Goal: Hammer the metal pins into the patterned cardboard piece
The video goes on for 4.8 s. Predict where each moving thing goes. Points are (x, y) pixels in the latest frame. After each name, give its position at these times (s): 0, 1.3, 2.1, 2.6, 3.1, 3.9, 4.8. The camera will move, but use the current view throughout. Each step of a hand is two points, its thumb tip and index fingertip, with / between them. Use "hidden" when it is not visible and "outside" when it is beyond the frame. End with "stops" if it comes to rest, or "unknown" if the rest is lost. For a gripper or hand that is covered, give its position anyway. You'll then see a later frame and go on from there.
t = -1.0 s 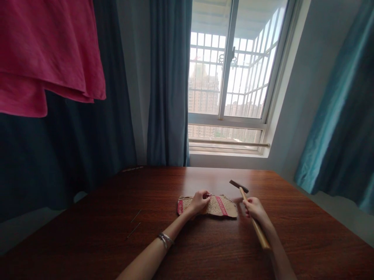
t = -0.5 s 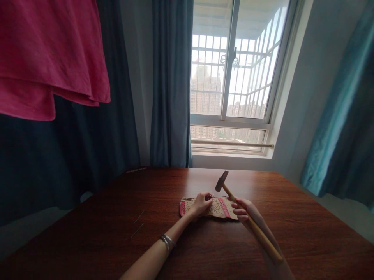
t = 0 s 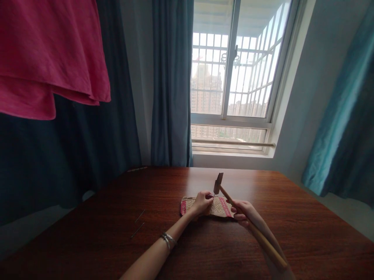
left hand: (212, 199)/(214, 199) (212, 200)/(214, 198) (213, 200)/(213, 189) (213, 200)/(213, 191) stops

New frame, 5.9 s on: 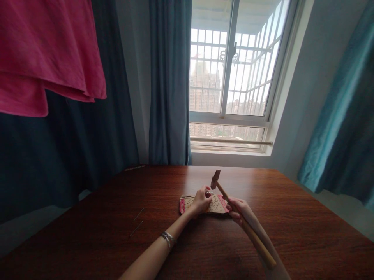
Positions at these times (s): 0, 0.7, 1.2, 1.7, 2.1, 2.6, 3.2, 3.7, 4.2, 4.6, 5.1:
wooden-handled hammer: (240, 216) (240, 216) (238, 216) (239, 217) (240, 217) (239, 216) (240, 217) (239, 216) (241, 216) (249, 214) (250, 218)
left hand: (211, 198)/(211, 191) (211, 198)/(211, 191) (211, 198)/(212, 191) (211, 198)/(212, 191) (208, 198)/(210, 189) (210, 199)/(211, 188) (210, 199)/(211, 188) (211, 198)/(211, 189) (210, 199)/(212, 189) (205, 195)/(208, 185) (202, 190)/(205, 184)
right hand: (228, 198)/(223, 199) (228, 197)/(224, 199) (226, 200)/(224, 204) (227, 198)/(225, 202) (228, 199)/(227, 204) (227, 199)/(225, 203) (227, 199)/(225, 202) (228, 199)/(226, 203) (230, 198)/(230, 202) (242, 203)/(240, 202) (244, 205)/(243, 205)

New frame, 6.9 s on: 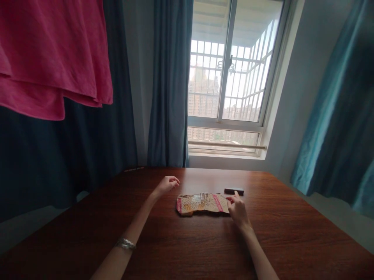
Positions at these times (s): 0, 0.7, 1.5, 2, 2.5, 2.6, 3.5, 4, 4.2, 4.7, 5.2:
thin metal pin: hidden hidden (180, 195) (208, 207) (208, 207) (207, 208) (207, 196) stops
right hand: (230, 201)/(226, 199) (226, 204)/(222, 204) (218, 204)/(214, 203) (210, 206)/(208, 207) (209, 207)/(209, 208) (212, 203)/(211, 205) (211, 193)/(209, 195) stops

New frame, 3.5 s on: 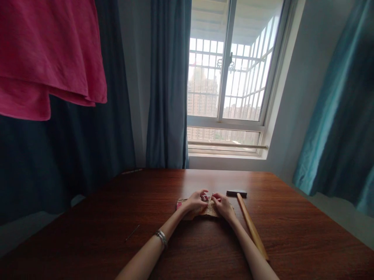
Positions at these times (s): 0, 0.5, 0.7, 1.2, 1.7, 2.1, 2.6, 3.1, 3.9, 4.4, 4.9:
left hand: (206, 205)/(209, 193) (206, 204)/(209, 195) (206, 204)/(209, 196) (206, 203)/(209, 196) (210, 200)/(211, 195) stops
right hand: (213, 197)/(211, 199) (212, 197)/(210, 199) (212, 197)/(210, 199) (212, 197)/(210, 199) (212, 198)/(210, 199) (212, 198)/(210, 200) (213, 199)/(210, 201) (214, 199)/(211, 201) (243, 209)/(244, 207) stops

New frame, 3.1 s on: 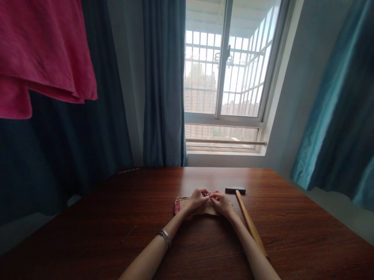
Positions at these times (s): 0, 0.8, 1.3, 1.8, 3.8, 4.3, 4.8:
wooden-handled hammer: (248, 218) (247, 218) (246, 218) (246, 218) hidden (240, 219) (239, 217)
right hand: (212, 198)/(210, 199) (241, 206)/(243, 204) stops

